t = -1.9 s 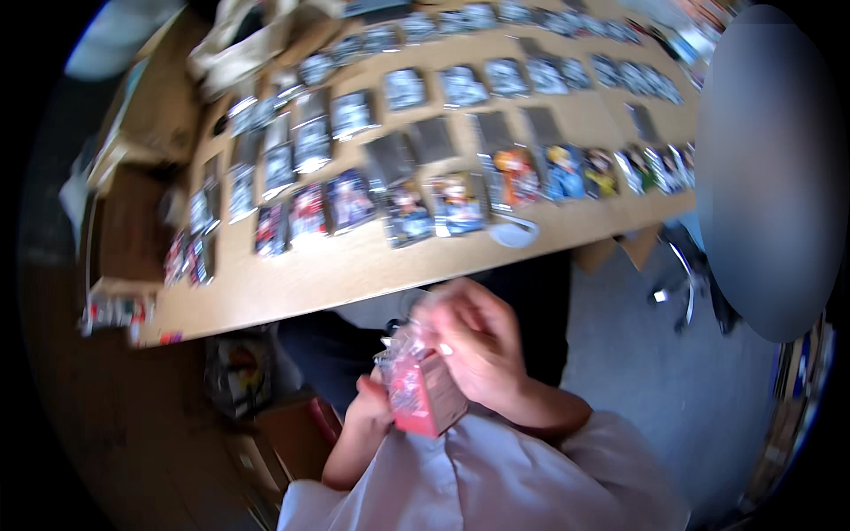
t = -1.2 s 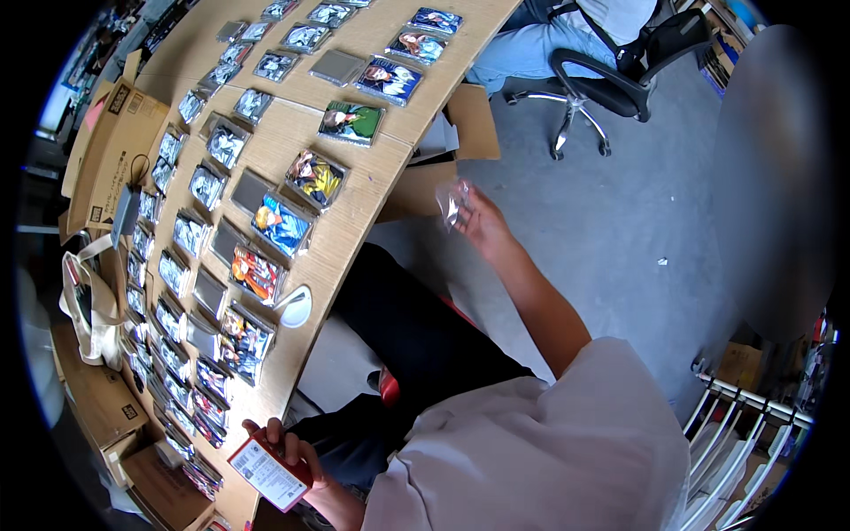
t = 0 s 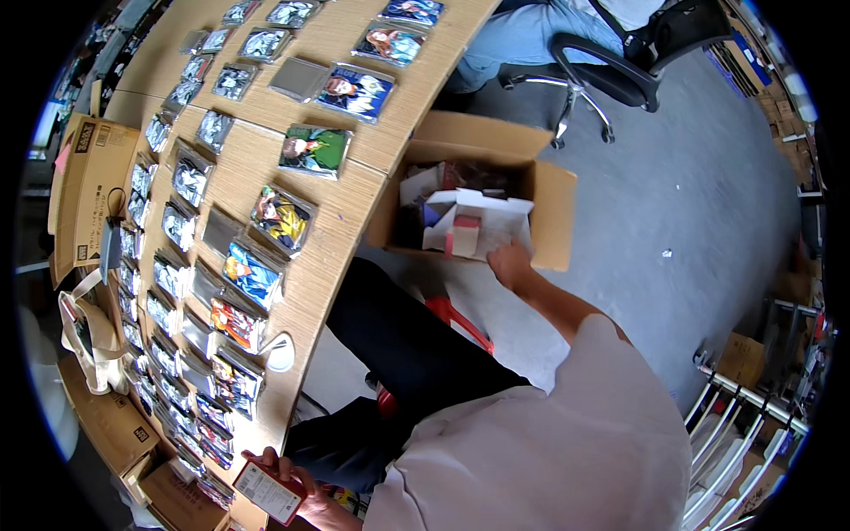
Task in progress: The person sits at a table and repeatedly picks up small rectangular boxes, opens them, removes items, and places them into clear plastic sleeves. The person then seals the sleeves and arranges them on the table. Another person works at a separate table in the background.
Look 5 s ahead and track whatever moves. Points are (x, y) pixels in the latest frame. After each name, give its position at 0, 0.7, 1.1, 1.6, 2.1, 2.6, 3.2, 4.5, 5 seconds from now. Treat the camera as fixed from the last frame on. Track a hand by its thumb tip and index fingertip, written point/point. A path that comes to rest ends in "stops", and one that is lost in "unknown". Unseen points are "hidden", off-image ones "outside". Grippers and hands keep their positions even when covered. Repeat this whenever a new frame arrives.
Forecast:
small red card box: (270, 490) (265, 507) (263, 512) (258, 497) (250, 492) (250, 488) stops
clear plastic wrap: (502, 238) (513, 179) (496, 192) (496, 192) (496, 192) hidden hidden hidden hidden
open brown cardboard carton of wrappers: (470, 194) (469, 251) stops
purple and white display box: (481, 226) (481, 226) (481, 226) (489, 256) (490, 247) (489, 231) (506, 223) (440, 407) (405, 406)
left hand: (249, 488)/(247, 448) (245, 495)/(237, 460) (253, 510)/(240, 478) (252, 505)/(243, 487) (254, 504)/(246, 492) (249, 505)/(251, 498) (272, 497)/(257, 508) (382, 376)/(331, 338) (393, 381)/(320, 347)
right hand: (496, 265)/(498, 265) (537, 182)/(536, 173) (524, 216)/(527, 200) (517, 224)/(515, 214) (511, 249)/(525, 231) (538, 224)/(555, 218) (558, 218)/(565, 221) (509, 292)/(497, 288) (515, 346)/(507, 252)

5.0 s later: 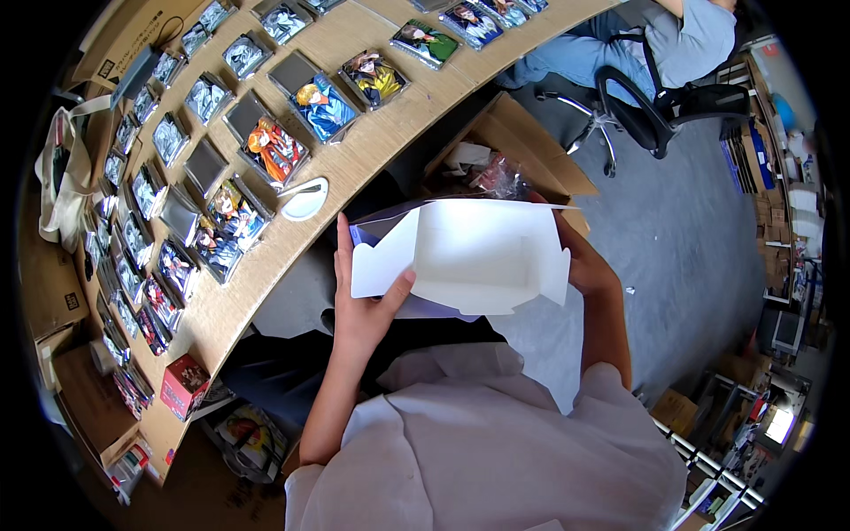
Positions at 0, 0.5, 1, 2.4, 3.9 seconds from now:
purple and white display box: (462, 258) (457, 256) (472, 281) (401, 300) (495, 100)
left hand: (408, 272)/(337, 221) (417, 300)/(342, 219) (425, 341)/(365, 233) (308, 292)/(344, 279) (290, 319)/(282, 311)
right hand: (538, 262)/(535, 194) (545, 238)/(536, 199) (547, 235)/(543, 214) (465, 268)/(455, 220) (513, 123)/(495, 114)

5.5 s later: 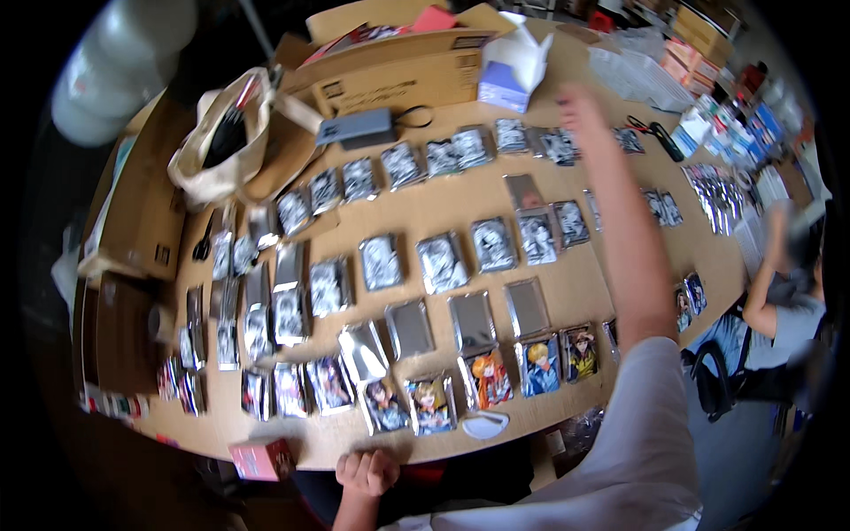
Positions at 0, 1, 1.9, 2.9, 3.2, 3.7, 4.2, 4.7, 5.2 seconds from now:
small red card box: (263, 458) (271, 435) (317, 461) (340, 462) (347, 464) (373, 489) (393, 512) (384, 515) (342, 481)
left hand: (380, 451)/(379, 453) (284, 453)/(239, 428) (347, 477)/(292, 430) (374, 476)/(358, 459) (374, 473)/(362, 462) (380, 493)/(356, 471) (395, 530)/(355, 516) (390, 509)/(368, 515) (354, 479)/(310, 482)
right hand: (556, 99)/(554, 101) (371, 507)/(357, 501) (352, 482)/(340, 457) (370, 487)/(350, 453) (379, 488)/(367, 456) (397, 493)/(379, 466) (428, 496)/(421, 479) (439, 487)/(411, 454) (379, 443)/(361, 422)

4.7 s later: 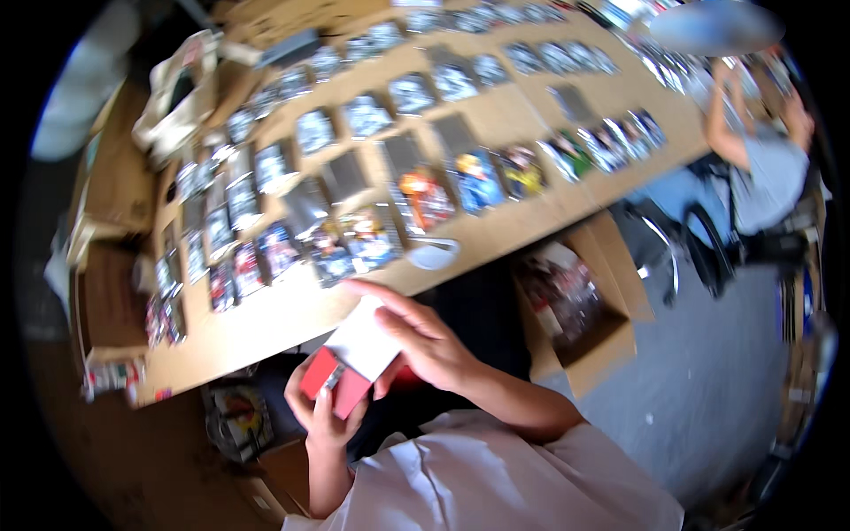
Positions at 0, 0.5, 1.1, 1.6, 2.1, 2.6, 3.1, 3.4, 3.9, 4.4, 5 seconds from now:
small red card box: (340, 377) (293, 358) (270, 347) (274, 346) (275, 366) (272, 367) (271, 373) (267, 376) (259, 381) (255, 381) (196, 346)
left hand: (361, 388)/(321, 379) (324, 365)/(265, 356) (328, 355)/(260, 332) (326, 351)/(258, 337) (312, 377)/(291, 375) (310, 380)/(292, 371) (313, 389)/(306, 370) (309, 390)/(301, 371) (302, 391)/(296, 372) (294, 394)/(282, 376) (220, 346)/(186, 355)
right hand: (379, 312)/(348, 284) (323, 291)/(307, 278) (297, 374)/(273, 357) (333, 373)/(320, 358) (325, 395)/(313, 385) (315, 390)/(312, 380) (317, 385)/(312, 373) (317, 383)/(306, 371) (309, 384)/(293, 372) (310, 391)/(301, 380) (373, 332)/(366, 306)

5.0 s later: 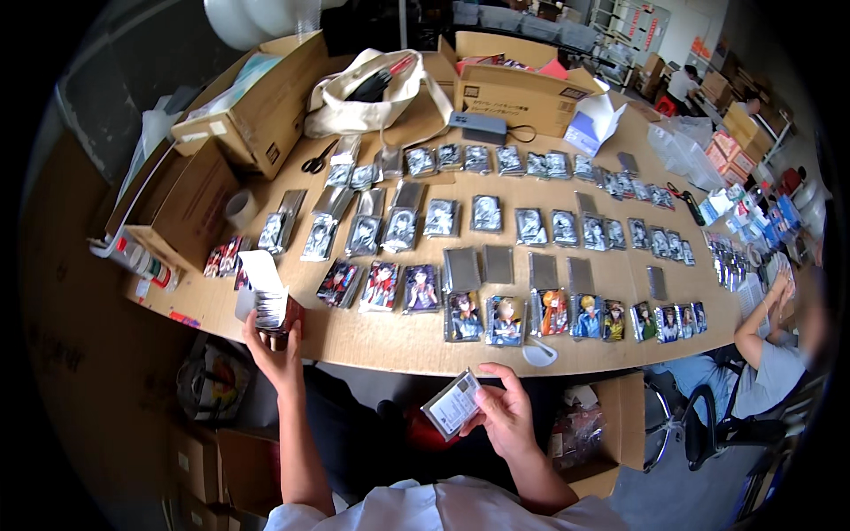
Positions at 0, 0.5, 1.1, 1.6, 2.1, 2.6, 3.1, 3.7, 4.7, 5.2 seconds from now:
silver foil packet with white label: (453, 405) (448, 393) (429, 405) (436, 391) (450, 387) (421, 384) (417, 376) (415, 379) (420, 391) (433, 398)
white oval letter opener: (539, 353) (539, 353) (534, 353) (505, 408) (470, 408) (488, 391) (470, 409) (470, 410) (463, 401) (469, 386)
left hand: (292, 326)/(253, 310) (385, 402)/(361, 369) (424, 410)/(423, 382) (426, 389)/(431, 377) (434, 395)/(442, 385) (416, 385)/(409, 366) (412, 384)/(399, 355) (410, 387)/(394, 355) (426, 402)/(404, 377) (435, 408)/(419, 388)
right hand: (479, 392)/(477, 370) (475, 388)/(474, 373) (528, 378)/(544, 358) (517, 399)/(520, 407) (478, 401)/(488, 409) (496, 386)/(501, 394) (477, 406)/(486, 413) (476, 406)/(485, 414) (471, 401)/(474, 408) (478, 383)/(481, 392)

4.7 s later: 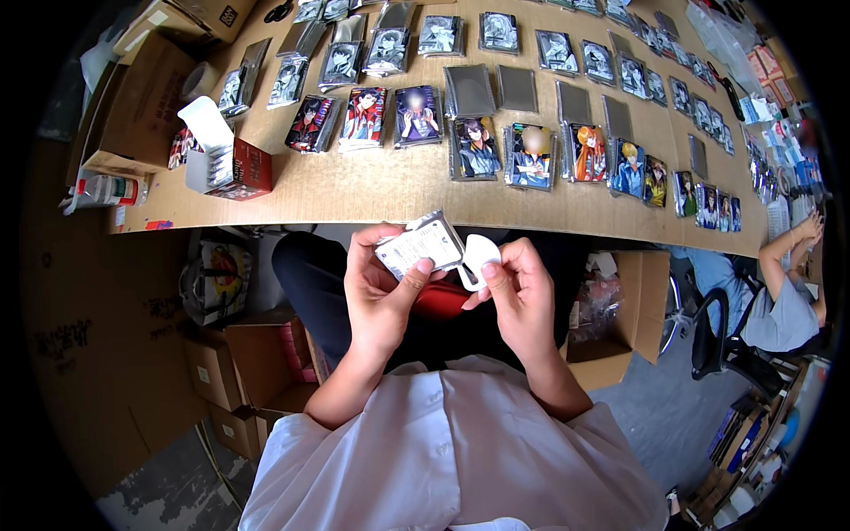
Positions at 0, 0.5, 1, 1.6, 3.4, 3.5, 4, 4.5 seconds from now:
silver foil packet with white label: (420, 248) (438, 257) (389, 268) (413, 257) (423, 266) (422, 266) (438, 264) (439, 258)
white oval letter opener: (477, 260) (485, 240) (457, 205) (421, 188) stops
left hand: (429, 262)/(399, 230) (441, 269)/(419, 244) (385, 282)/(370, 252) (406, 279)/(388, 223) (385, 263)/(378, 269) (388, 265)/(381, 271) (410, 278)/(398, 286) (405, 276)/(394, 289)
right hand: (487, 260)/(490, 269) (496, 235)/(500, 249) (467, 203)/(475, 210) (442, 245)/(448, 218) (460, 258)/(455, 252) (459, 257)/(453, 248) (473, 235)/(454, 233) (487, 221)/(463, 226)

